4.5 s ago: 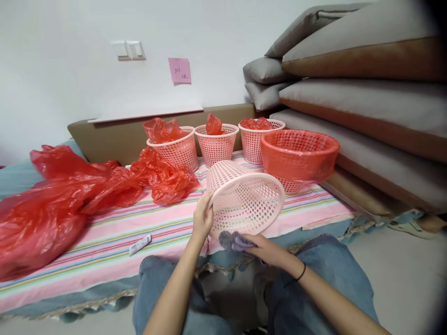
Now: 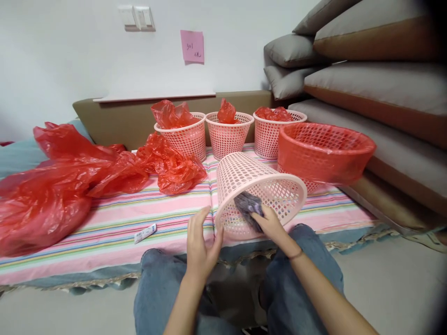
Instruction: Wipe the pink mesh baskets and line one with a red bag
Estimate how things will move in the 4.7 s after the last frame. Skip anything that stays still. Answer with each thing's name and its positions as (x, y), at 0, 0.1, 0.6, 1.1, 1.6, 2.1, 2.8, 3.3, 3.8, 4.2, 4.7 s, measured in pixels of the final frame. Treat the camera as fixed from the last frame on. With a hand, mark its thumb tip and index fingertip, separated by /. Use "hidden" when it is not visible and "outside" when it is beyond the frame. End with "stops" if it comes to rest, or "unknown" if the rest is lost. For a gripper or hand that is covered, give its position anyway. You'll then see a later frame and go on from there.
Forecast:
gray cleaning cloth with purple trim: (250, 207) (260, 221) (274, 270) (278, 281) (269, 287) (272, 289) (270, 281) (265, 239) (273, 250) (264, 231) (259, 193)
left hand: (222, 227)/(213, 207) (232, 240)/(228, 219) (253, 239)/(252, 246) (252, 278)/(262, 248) (245, 260)/(251, 258) (254, 248)/(251, 249) (242, 240)/(239, 239) (280, 257)/(272, 248) (254, 237)/(261, 235) (254, 217)/(268, 216) (228, 210)/(222, 191)
right hand: (252, 213)/(245, 206) (262, 228)/(257, 219) (267, 278)/(260, 244) (286, 287)/(271, 256) (287, 285)/(270, 265) (293, 285)/(275, 254) (288, 292)/(280, 262) (300, 264)/(277, 245) (298, 254)/(282, 242) (269, 258)/(263, 226) (259, 192)/(255, 184)

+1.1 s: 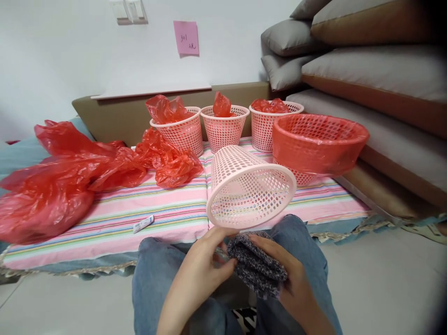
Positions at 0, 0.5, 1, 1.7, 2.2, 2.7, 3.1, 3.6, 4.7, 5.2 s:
pink mesh basket: (247, 186) (247, 186) (247, 186) (247, 186) (247, 186) (247, 186) (247, 186) (246, 183) (247, 183) (239, 180)
gray cleaning cloth with purple trim: (256, 264) (245, 269) (249, 271) (249, 265) (247, 228) (257, 238) (249, 221) (250, 185) (227, 203) (243, 203)
left hand: (231, 262)/(243, 235) (224, 245)/(231, 244) (235, 235)/(233, 236) (224, 228)/(224, 227) (259, 243)/(254, 236) (238, 226)/(247, 225) (239, 208)/(254, 206) (217, 201)/(211, 184) (213, 197)/(215, 182) (219, 213)/(221, 206)
right hand: (265, 270)/(251, 243) (264, 268)/(248, 250) (267, 267)/(257, 241) (265, 275)/(263, 249) (276, 249)/(260, 233) (279, 241)/(266, 231) (255, 246)/(248, 217) (249, 185)/(247, 177) (238, 215)/(230, 201) (246, 201)/(242, 203)

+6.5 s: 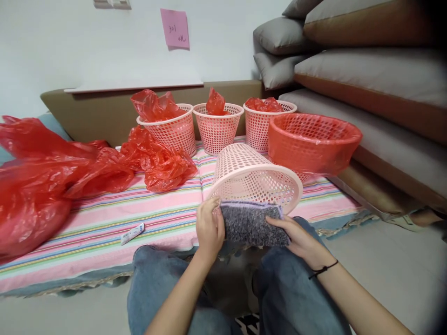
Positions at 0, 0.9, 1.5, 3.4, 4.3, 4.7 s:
pink mesh basket: (252, 186) (254, 184) (253, 184) (247, 193) (234, 198) (233, 197)
gray cleaning cloth with purple trim: (253, 224) (245, 197) (238, 208) (232, 217) (231, 215) (230, 214)
left hand: (218, 209)/(216, 203) (215, 209)/(216, 194) (215, 207)/(216, 193) (207, 217)/(210, 204) (218, 170)/(216, 169) (217, 175)/(219, 171)
right hand: (264, 216)/(259, 211) (227, 193)/(228, 184) (231, 203)/(229, 193) (230, 224)/(228, 209) unknown

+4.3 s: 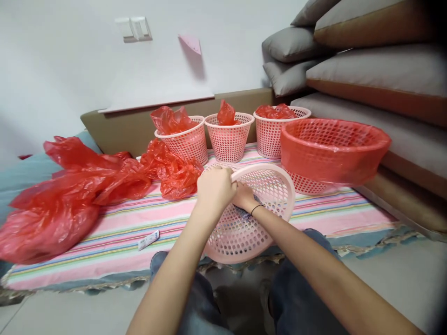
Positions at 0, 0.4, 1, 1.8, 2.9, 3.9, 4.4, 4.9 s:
pink mesh basket: (246, 208) (245, 208) (236, 208) (228, 211) (238, 218) (227, 220) (226, 222) (231, 217)
gray cleaning cloth with purple trim: (244, 225) (243, 224) (265, 247) (266, 191) (287, 197) (232, 225) (279, 202) (238, 225)
left hand: (230, 180)/(228, 179) (229, 185)/(230, 181) (214, 183)/(216, 181) (214, 221)/(223, 204) (230, 256)/(219, 235) (224, 247)/(236, 229) (213, 260)/(220, 236) (223, 242)/(217, 216)

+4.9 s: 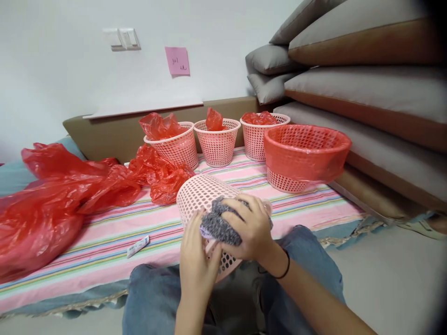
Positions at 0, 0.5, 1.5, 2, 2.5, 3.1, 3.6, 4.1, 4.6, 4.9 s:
pink mesh basket: (218, 216) (218, 221) (230, 215) (208, 206) (242, 210) (225, 185) (224, 182) stops
gray cleaning cloth with purple trim: (223, 222) (267, 213) (275, 212) (271, 226) (227, 209) (219, 181) (220, 181) (224, 182) (220, 182) (229, 181)
left hand: (212, 241)/(205, 216) (195, 260)/(203, 224) (208, 251)/(198, 238) (178, 236)/(183, 228) (195, 214)/(203, 211) (203, 181)/(211, 181) (195, 199)/(189, 184) unknown
right hand: (220, 234)/(220, 216) (273, 202)/(266, 202) (285, 202)/(281, 198) (272, 210)/(267, 203) (227, 219)/(223, 199) (216, 183)/(216, 167) (218, 188)/(216, 172) (217, 189)/(217, 172) (215, 188)/(210, 174) (230, 177)/(229, 162)

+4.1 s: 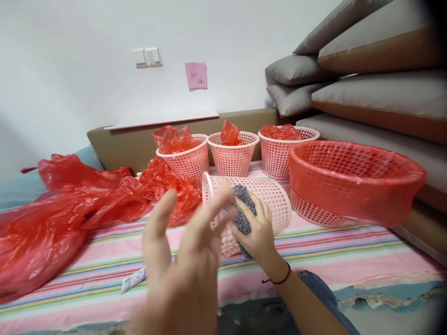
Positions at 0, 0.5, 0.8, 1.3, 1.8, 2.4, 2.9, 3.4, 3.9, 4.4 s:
gray cleaning cloth with purple trim: (243, 212) (239, 213) (250, 211) (250, 213) (248, 213) (265, 205) (261, 204) (251, 206) stops
right hand: (234, 221)/(234, 198) (231, 220)/(226, 201) (252, 206)/(251, 186) (261, 206)/(248, 188) (251, 210)/(247, 188) (259, 200)/(262, 184) (251, 205)/(253, 186) (248, 210)/(241, 192) (240, 215)/(240, 195) (253, 213)/(248, 191)

